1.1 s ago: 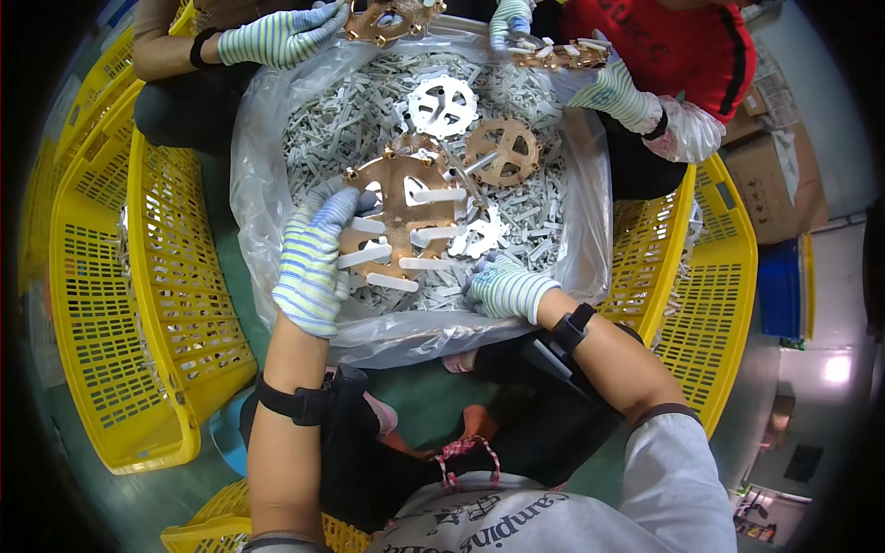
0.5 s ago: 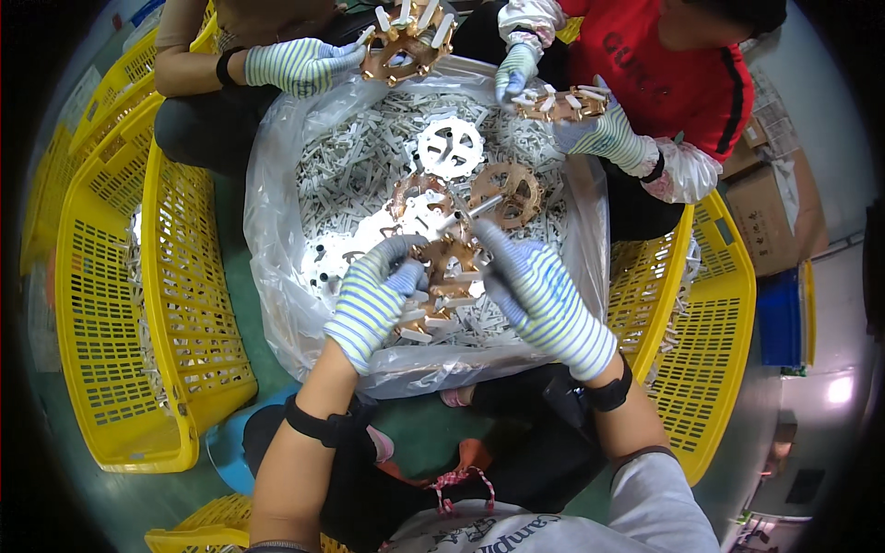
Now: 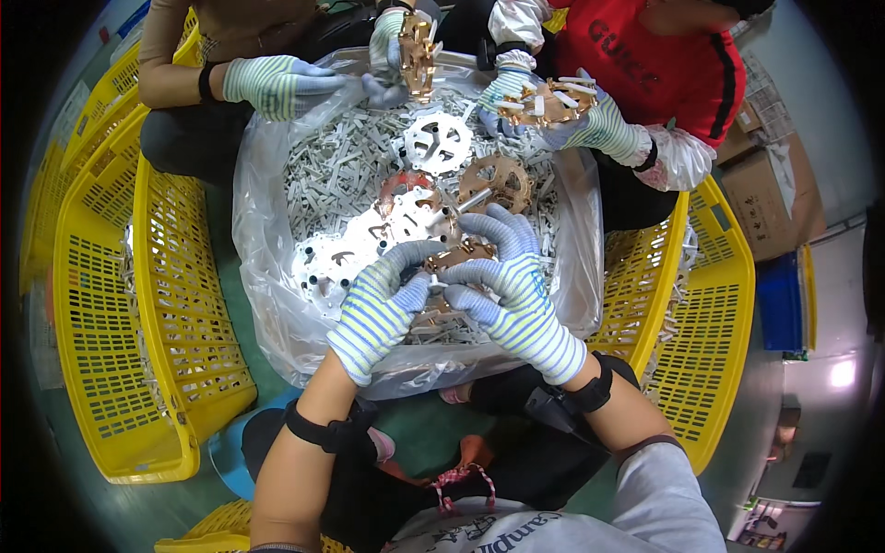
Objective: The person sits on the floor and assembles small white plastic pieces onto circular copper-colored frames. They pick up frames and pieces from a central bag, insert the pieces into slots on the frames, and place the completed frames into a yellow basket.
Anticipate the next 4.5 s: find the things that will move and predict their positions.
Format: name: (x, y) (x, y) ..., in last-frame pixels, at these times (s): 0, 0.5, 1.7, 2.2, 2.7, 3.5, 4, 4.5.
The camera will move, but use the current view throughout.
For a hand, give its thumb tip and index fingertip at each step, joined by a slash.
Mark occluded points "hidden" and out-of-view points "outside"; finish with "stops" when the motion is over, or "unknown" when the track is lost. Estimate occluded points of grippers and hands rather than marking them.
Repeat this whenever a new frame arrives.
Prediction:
round copper frame with white pieces: (455, 265) (448, 271) (420, 288) (447, 287) (450, 286) (447, 283) (449, 318) (450, 306)
left hand: (433, 278)/(438, 249) (434, 287)/(439, 254) (380, 249)/(387, 236) (421, 274)/(430, 255) (432, 286)/(442, 253) (446, 281)/(435, 260) (426, 269)/(427, 262) (411, 279)/(404, 255)
right hand: (453, 299)/(451, 277) (448, 300)/(448, 275) (480, 272)/(473, 246) (470, 285)/(466, 266) (462, 296)/(458, 274) (459, 292)/(460, 255) (459, 291)/(457, 257) (483, 249)/(462, 228)

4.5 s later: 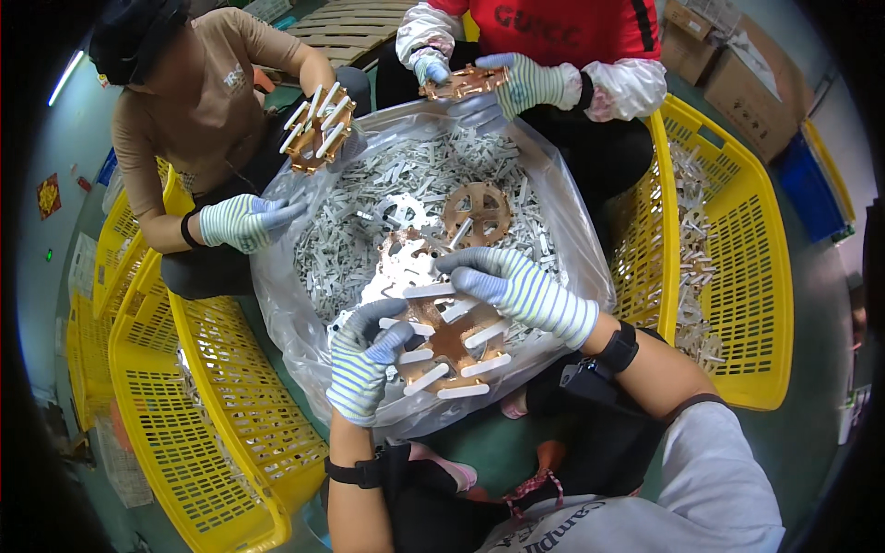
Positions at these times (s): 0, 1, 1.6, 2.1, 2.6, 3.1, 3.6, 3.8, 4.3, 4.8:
round copper frame with white pieces: (449, 339) (446, 326) (445, 318) (439, 296) (440, 293) (439, 331) (447, 342) (450, 345) (449, 341) (440, 330)
left hand: (408, 328)/(400, 309) (402, 327)/(385, 295) (404, 331)/(395, 308) (412, 335)/(408, 313) (389, 325)/(384, 306) (410, 322)/(402, 305) (431, 329)/(425, 314) (437, 331)/(432, 315) (426, 329)/(423, 312) (386, 316)/(391, 303)
right hand: (456, 283)/(440, 269) (460, 282)/(443, 261) (467, 267)/(447, 249) (478, 249)/(457, 235) (475, 251)/(458, 231) (458, 309)/(458, 275) (459, 331)/(454, 310) (463, 332)/(457, 314) (467, 315)/(470, 302) (478, 269)/(459, 250)

